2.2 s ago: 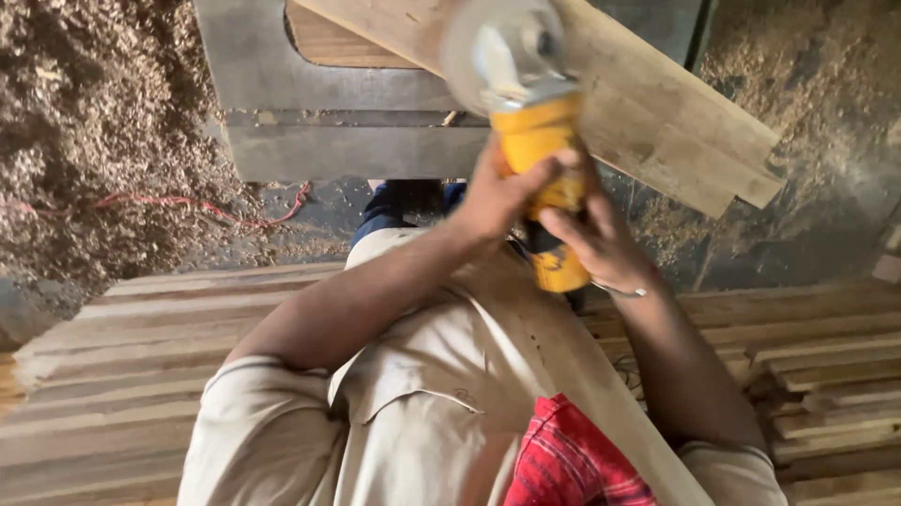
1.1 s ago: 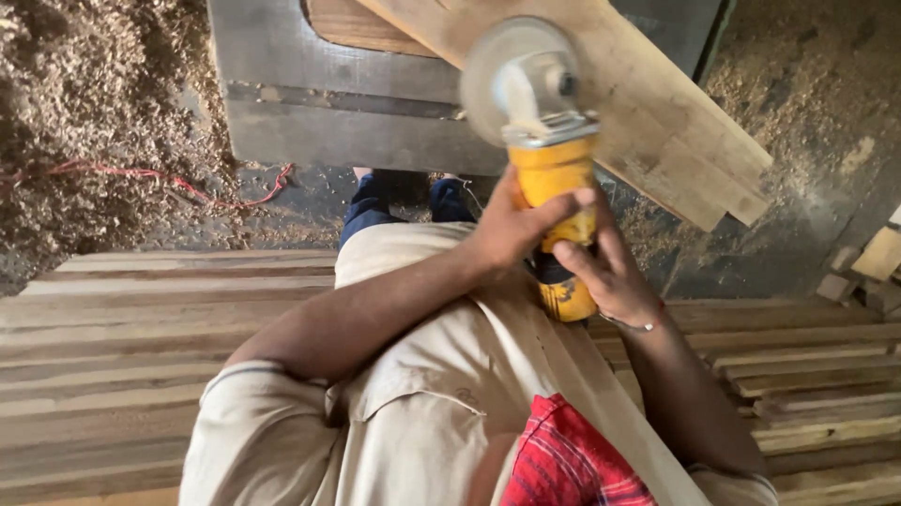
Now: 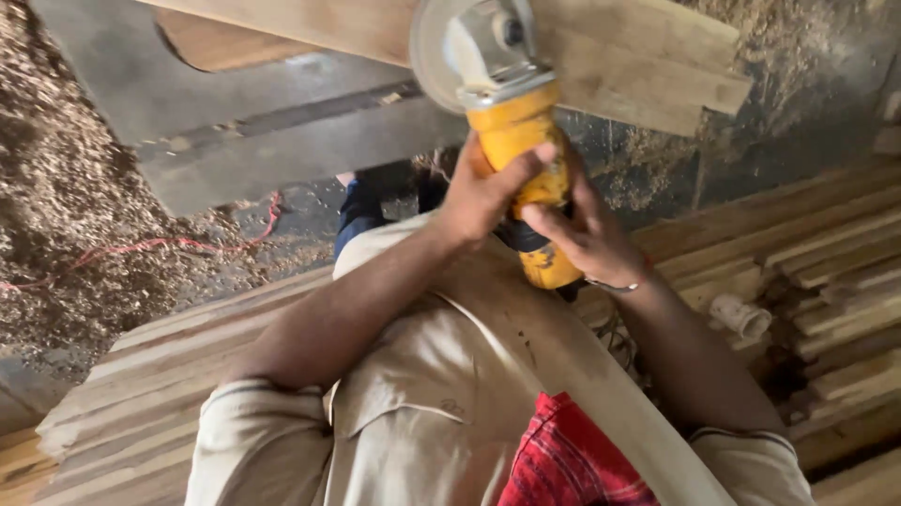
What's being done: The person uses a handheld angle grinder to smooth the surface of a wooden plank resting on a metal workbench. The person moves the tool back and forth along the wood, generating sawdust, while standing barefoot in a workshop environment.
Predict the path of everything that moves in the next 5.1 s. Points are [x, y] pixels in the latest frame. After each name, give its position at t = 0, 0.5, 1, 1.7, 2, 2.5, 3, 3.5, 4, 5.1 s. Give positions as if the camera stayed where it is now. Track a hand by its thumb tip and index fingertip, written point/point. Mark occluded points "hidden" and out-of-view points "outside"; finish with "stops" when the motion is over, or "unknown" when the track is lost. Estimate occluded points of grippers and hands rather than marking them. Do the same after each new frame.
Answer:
yellow angle grinder: [515, 134] [647, 159] [608, 145] [343, 97] [424, 99] [637, 157] [563, 138] [339, 88] [619, 112] [312, 106]
left hand: [544, 154]/[533, 123] [679, 188]/[671, 167] [637, 177]/[608, 142] [369, 117]/[363, 89] [453, 119]/[448, 94] [665, 186]/[650, 155] [585, 162]/[573, 131] [350, 88]/[360, 68] [642, 130]/[625, 104] [349, 126]/[329, 95]
right hand: [529, 214]/[542, 128] [644, 231]/[661, 178] [604, 218]/[613, 165] [377, 184]/[391, 91] [454, 182]/[468, 93] [635, 222]/[657, 164] [572, 207]/[589, 135] [370, 162]/[370, 61] [619, 185]/[639, 113] [343, 194]/[349, 100]

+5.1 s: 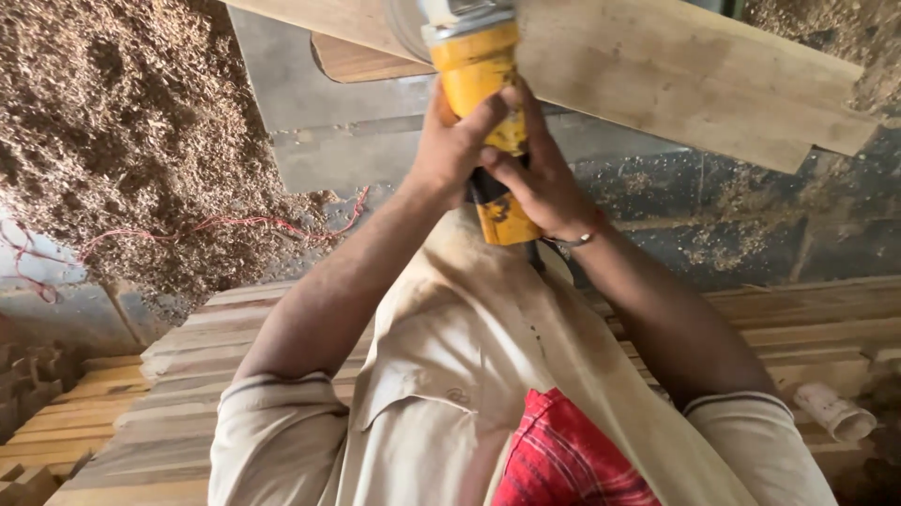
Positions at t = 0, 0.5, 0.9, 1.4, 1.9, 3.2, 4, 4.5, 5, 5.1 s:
yellow angle grinder: [477, 74] [471, 62] [787, 135] [542, 57] [387, 24] [897, 191] [752, 144] [601, 108] [490, 81] [537, 93]
left hand: [505, 97]/[488, 70] [492, 83]/[493, 63] [813, 173]/[782, 132] [566, 79]/[554, 54] [400, 37]/[407, 13] outside/[875, 199] [775, 176]/[739, 144] [624, 136]/[598, 106] [506, 100]/[503, 77] [561, 118]/[556, 89]
right hand: [487, 157]/[511, 74] [487, 150]/[512, 56] [765, 214]/[789, 150] [553, 146]/[578, 64] [412, 113]/[428, 15] [884, 250]/[885, 212] [751, 221]/[776, 155] [615, 193]/[639, 113] [509, 166]/[537, 73] [557, 179]/[586, 89]

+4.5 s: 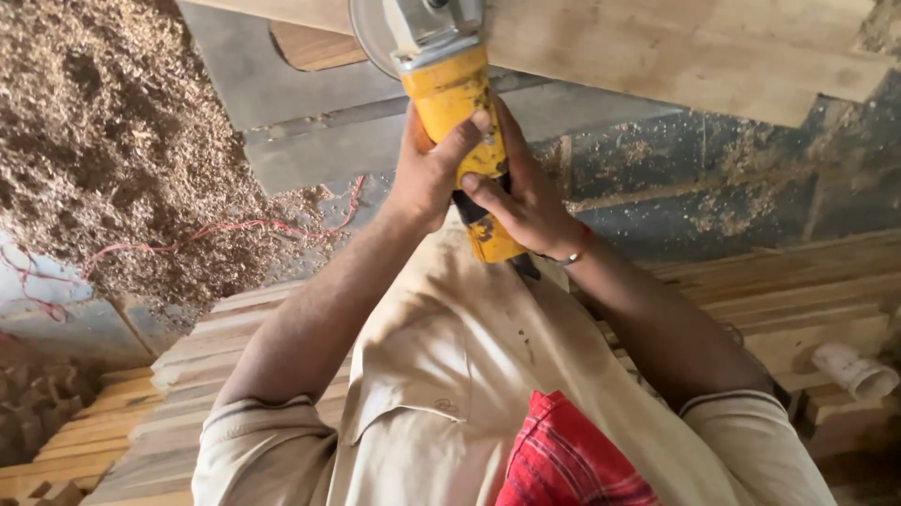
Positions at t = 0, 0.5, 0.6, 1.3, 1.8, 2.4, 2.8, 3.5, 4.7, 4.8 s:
yellow angle grinder: [449, 93] [326, 82] [375, 88] [813, 172] [570, 109] [257, 65] [574, 82] [819, 140] [489, 122] [564, 145]
left hand: [479, 119]/[461, 88] [341, 100]/[350, 73] [398, 111]/[403, 78] [844, 214]/[828, 178] [592, 138]/[579, 97] [203, 54]/[227, 28] [605, 110]/[592, 73] [853, 178]/[825, 144] [514, 150]/[510, 113] [592, 174]/[590, 144]
right hand: [468, 181]/[490, 92] [365, 165]/[377, 65] [415, 173]/[429, 75] [789, 247]/[803, 191] [580, 197]/[605, 118] [254, 102]/[243, 50] [580, 176]/[608, 80] [805, 208]/[810, 149] [510, 202]/[526, 113] [577, 223]/[597, 140]

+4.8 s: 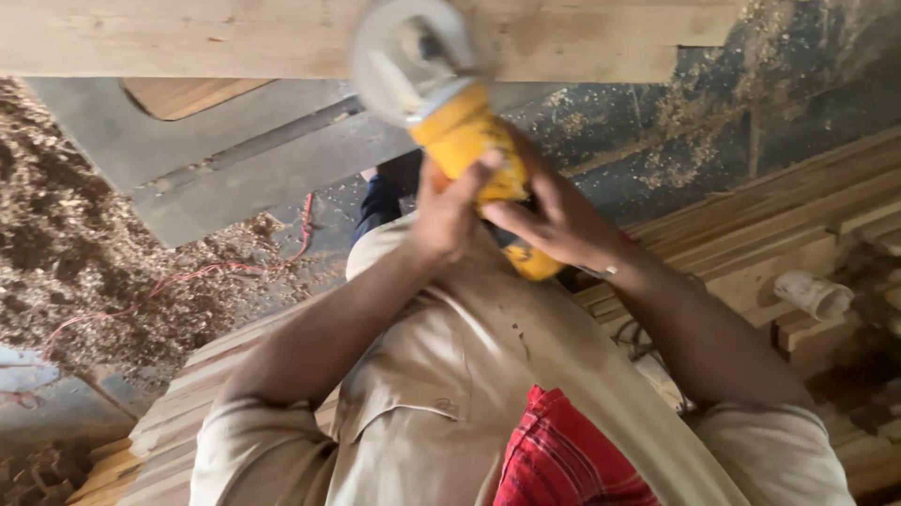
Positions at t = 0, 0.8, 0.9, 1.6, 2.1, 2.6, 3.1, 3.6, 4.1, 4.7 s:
yellow angle grinder: [459, 135] [485, 165] [473, 161] [603, 148] [424, 139] [689, 122] [558, 95] [418, 110] [694, 103] [600, 126]
left hand: [492, 158]/[488, 128] [516, 190]/[504, 154] [502, 188]/[497, 156] [633, 176]/[612, 133] [454, 166]/[450, 132] [723, 158]/[704, 129] [589, 126]/[554, 93] [449, 140]/[450, 108] [731, 138]/[690, 100] [632, 155]/[609, 126]
right hand: [487, 209]/[490, 124] [521, 231]/[515, 152] [509, 232]/[511, 143] [612, 219]/[617, 155] [460, 214]/[456, 131] [686, 192]/[690, 139] [569, 172]/[581, 100] [457, 193]/[465, 101] [690, 173]/[706, 117] [620, 208]/[637, 135]

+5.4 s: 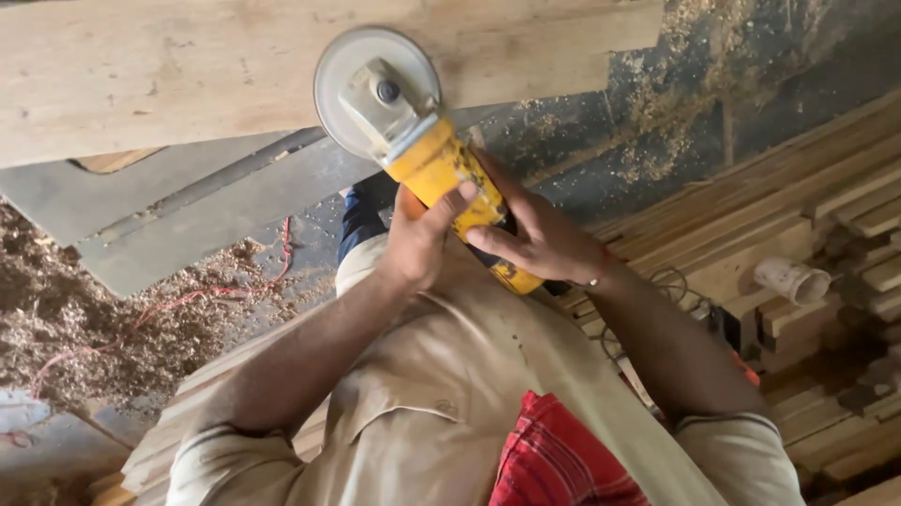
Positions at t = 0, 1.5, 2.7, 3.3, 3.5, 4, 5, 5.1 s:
yellow angle grinder: [429, 162] [251, 194] [653, 128] [549, 114] [351, 112] [89, 202] [631, 92] [662, 102]
left hand: [467, 191]/[465, 161] [288, 210]/[281, 175] [691, 171]/[682, 129] [578, 142]/[575, 100] [375, 128]/[382, 92] [25, 198]/[48, 175] [667, 132]/[652, 88] [701, 143]/[681, 97]
right hand: [472, 237]/[477, 147] [298, 262]/[286, 173] [654, 205]/[669, 140] [555, 193]/[569, 120] [395, 188]/[387, 98] [72, 232]/[77, 201] [618, 187]/[634, 111] [648, 193]/[656, 123]

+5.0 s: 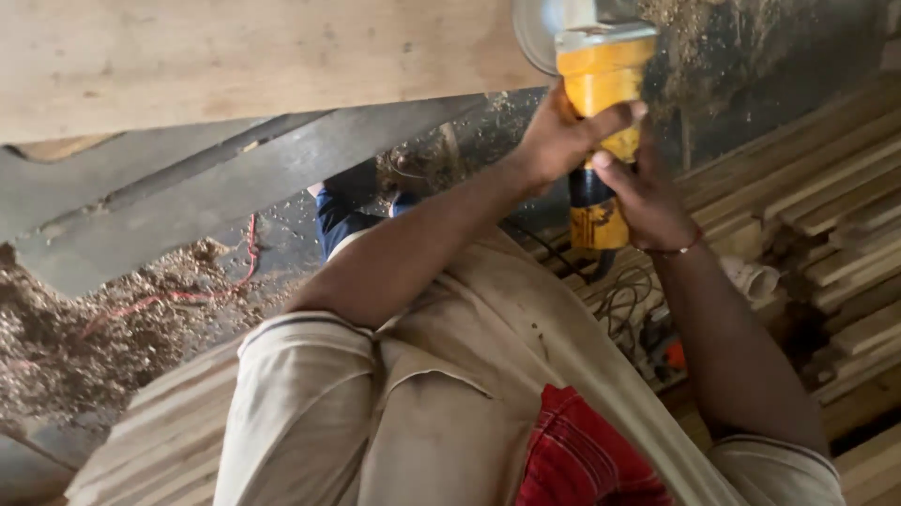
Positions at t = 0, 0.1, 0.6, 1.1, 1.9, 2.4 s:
yellow angle grinder: [604, 87] [627, 98] [438, 138] [30, 170] [540, 126] [523, 130]
left hand: [634, 117]/[616, 91] [658, 130]/[637, 102] [469, 161]/[453, 122] [29, 170]/[36, 141] [565, 154]/[558, 133] [545, 155]/[535, 135]
right hand: [599, 160]/[605, 106] [622, 167]/[621, 117] [450, 209]/[454, 147] [53, 230]/[6, 142] [532, 194]/[546, 135] [518, 195]/[536, 141]

